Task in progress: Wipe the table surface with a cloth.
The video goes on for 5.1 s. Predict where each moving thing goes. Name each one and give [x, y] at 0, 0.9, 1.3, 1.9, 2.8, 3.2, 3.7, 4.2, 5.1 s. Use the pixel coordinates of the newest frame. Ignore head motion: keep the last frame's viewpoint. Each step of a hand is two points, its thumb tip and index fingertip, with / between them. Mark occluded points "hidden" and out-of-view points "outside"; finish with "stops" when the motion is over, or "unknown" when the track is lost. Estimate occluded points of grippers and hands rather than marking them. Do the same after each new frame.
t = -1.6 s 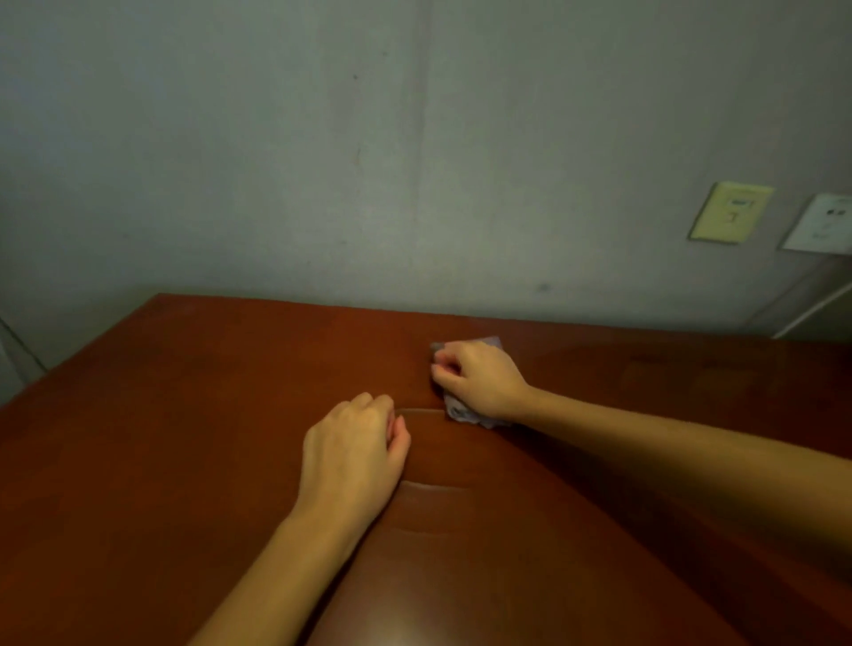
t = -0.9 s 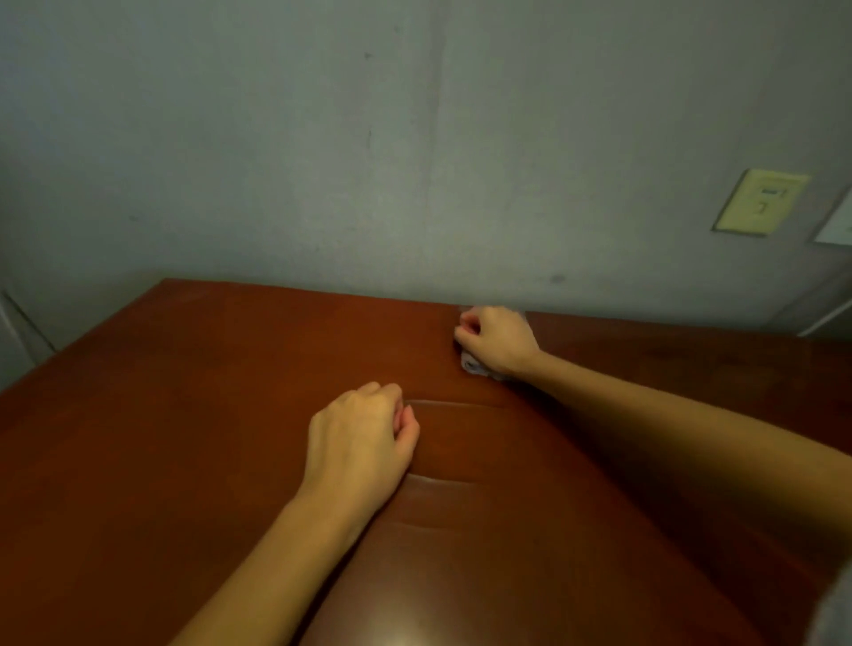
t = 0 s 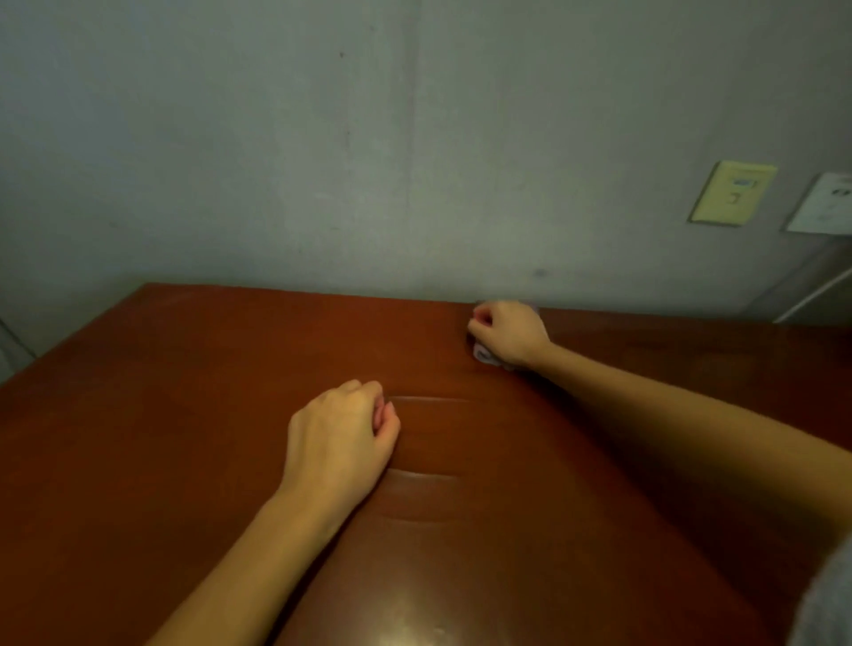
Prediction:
gray-purple cloth: [503, 336] [536, 353] [537, 322] [525, 447] [478, 403] [525, 465] outside [447, 442] [416, 420]
left hand: [391, 393]/[374, 420] [389, 400]/[372, 426] [390, 400]/[371, 425] [389, 399]/[371, 426] [390, 395]/[371, 420] [346, 476]/[319, 512] [327, 586]/[286, 632] [309, 590]/[275, 636] [190, 552]/[170, 605]
right hand: [475, 323]/[490, 339] [506, 343]/[524, 358] [508, 305]/[518, 321] [475, 428]/[501, 449] [436, 379]/[448, 401] [474, 433]/[485, 459] outside [399, 409]/[408, 432] [365, 409]/[389, 425]

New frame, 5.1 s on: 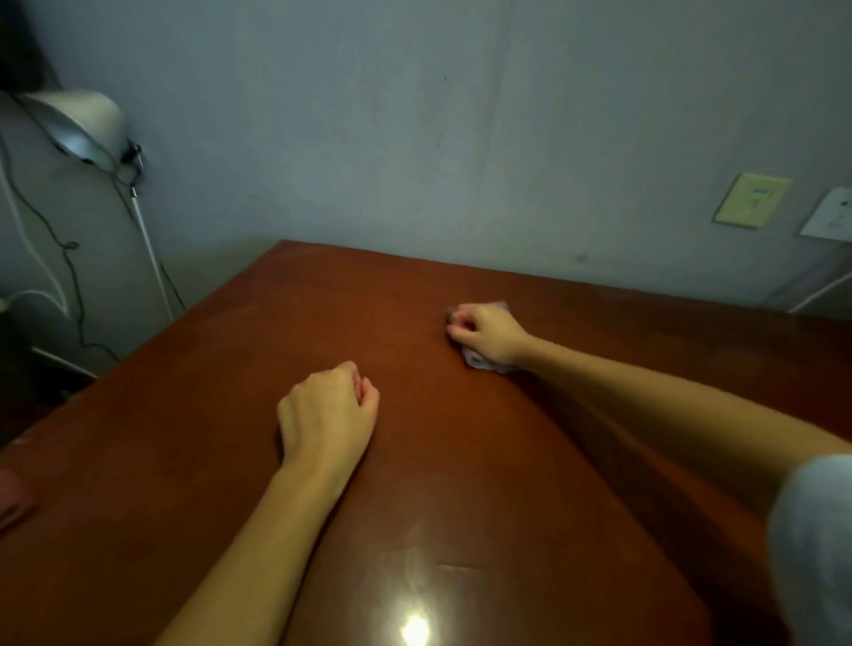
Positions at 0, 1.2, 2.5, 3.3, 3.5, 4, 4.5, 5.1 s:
gray-purple cloth: [485, 338] outside [617, 459] [578, 402] [590, 502] [632, 349] [661, 374] [591, 345]
left hand: [366, 370]/[355, 395] [336, 457]/[313, 485] [538, 530]/[507, 552] [506, 477]/[480, 501] [498, 411]/[476, 427] [528, 335]/[517, 344] [518, 330]/[511, 338] [515, 337]/[509, 343]
right hand: [449, 328]/[466, 339] outside [564, 440]/[567, 445] [532, 388]/[546, 403] [536, 503]/[575, 517] [595, 330]/[613, 344] [622, 359]/[647, 371] [562, 338]/[584, 340]

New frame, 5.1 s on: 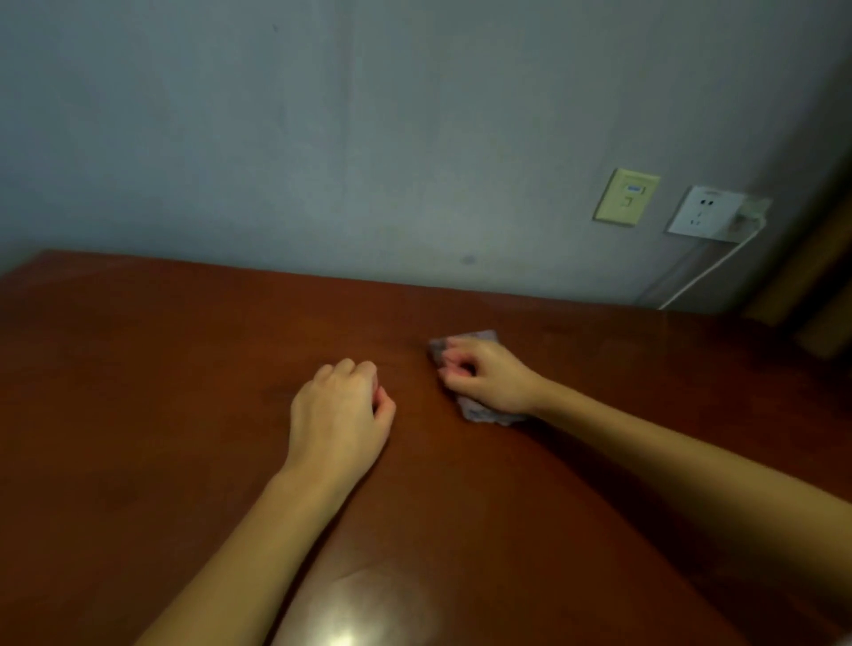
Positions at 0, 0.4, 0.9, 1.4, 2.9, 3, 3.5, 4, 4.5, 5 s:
gray-purple cloth: [478, 378] [477, 300] [482, 342] [429, 321] [524, 307] [500, 312] [638, 402] [610, 499] [631, 473] [785, 598]
left hand: [381, 383]/[372, 395] [385, 371]/[376, 385] [384, 386]/[372, 399] [385, 382]/[372, 396] [447, 353]/[438, 368] [447, 355]/[436, 370] [454, 369]/[441, 385] [476, 417]/[462, 432] [479, 420]/[462, 433] [487, 426]/[467, 432]
right hand: [445, 369]/[469, 374] [447, 284]/[458, 299] [453, 335]/[470, 344] [396, 314]/[407, 326] [496, 293]/[506, 308] [471, 304]/[486, 316] [597, 383]/[618, 400] [557, 491]/[593, 514] [576, 449]/[601, 481] [701, 540]/[748, 592]

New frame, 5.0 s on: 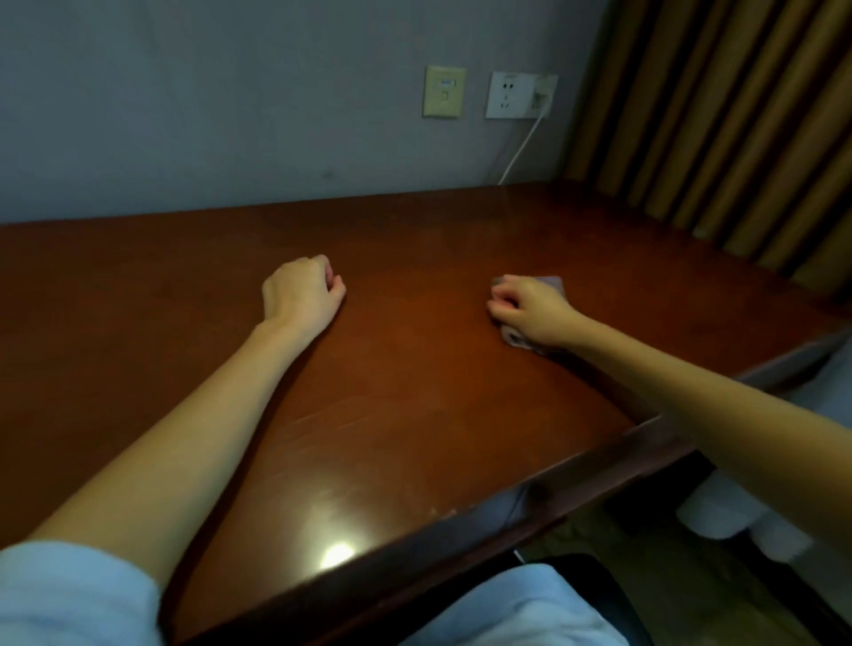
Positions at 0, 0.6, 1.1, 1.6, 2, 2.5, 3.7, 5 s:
gray-purple cloth: [530, 313] [574, 355] [550, 417] [560, 338] [615, 328] [439, 279] [461, 206] [438, 214]
left hand: [338, 271]/[328, 281] [355, 272]/[346, 283] [402, 291]/[390, 307] [403, 290]/[392, 307] [403, 288]/[391, 306] [389, 274]/[375, 288] [374, 229]/[369, 238] [375, 238]/[367, 244]
right hand: [489, 302]/[509, 316] [529, 352]/[547, 368] [502, 428]/[536, 437] [515, 336]/[542, 348] [569, 321]/[601, 333] [408, 287]/[427, 288] [441, 205]/[453, 204] [417, 216]/[431, 219]

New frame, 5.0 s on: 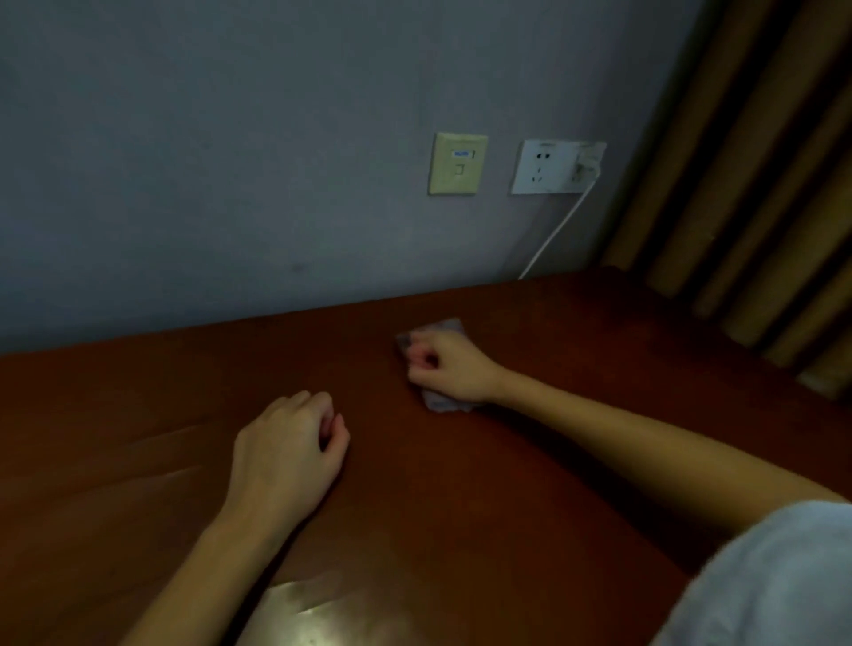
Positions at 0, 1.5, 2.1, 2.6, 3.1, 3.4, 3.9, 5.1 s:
gray-purple cloth: [442, 364] [453, 396] [550, 373] [757, 491] outside outside outside outside
left hand: [341, 416]/[326, 436] [341, 412]/[326, 436] [342, 412]/[328, 437] [353, 415]/[337, 440] [572, 479]/[555, 501] [670, 536]/[651, 556] [646, 533]/[629, 557] [661, 541]/[641, 561]
right hand: [411, 366]/[431, 371] [419, 401]/[442, 412] [513, 368]/[525, 384] [697, 463]/[738, 489] outside [823, 545]/outside outside outside

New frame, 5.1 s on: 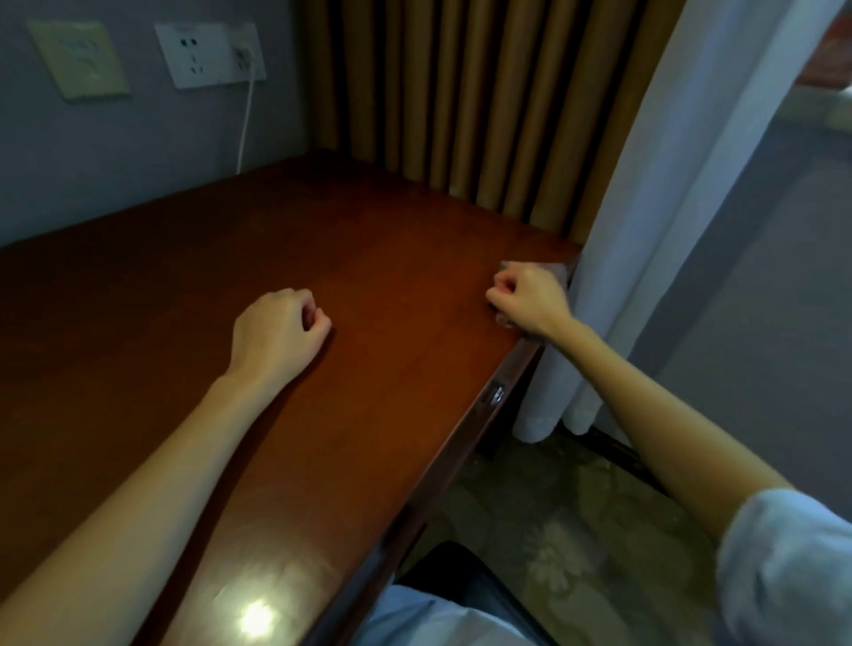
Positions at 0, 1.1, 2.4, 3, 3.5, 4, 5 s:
gray-purple cloth: [531, 296] [490, 320] [505, 261] [377, 345] [358, 232] [343, 298] [218, 216]
left hand: [323, 306]/[314, 323] [324, 316]/[314, 328] [322, 316]/[314, 329] [289, 288]/[280, 302] [224, 264]/[221, 280] [200, 255]/[198, 272] [165, 235]/[161, 246]
right hand: [496, 288]/[513, 300] [459, 336]/[474, 345] [475, 253]/[491, 261] [353, 367]/[377, 357] [331, 235]/[350, 233] [320, 312]/[340, 306] [195, 226]/[210, 218]

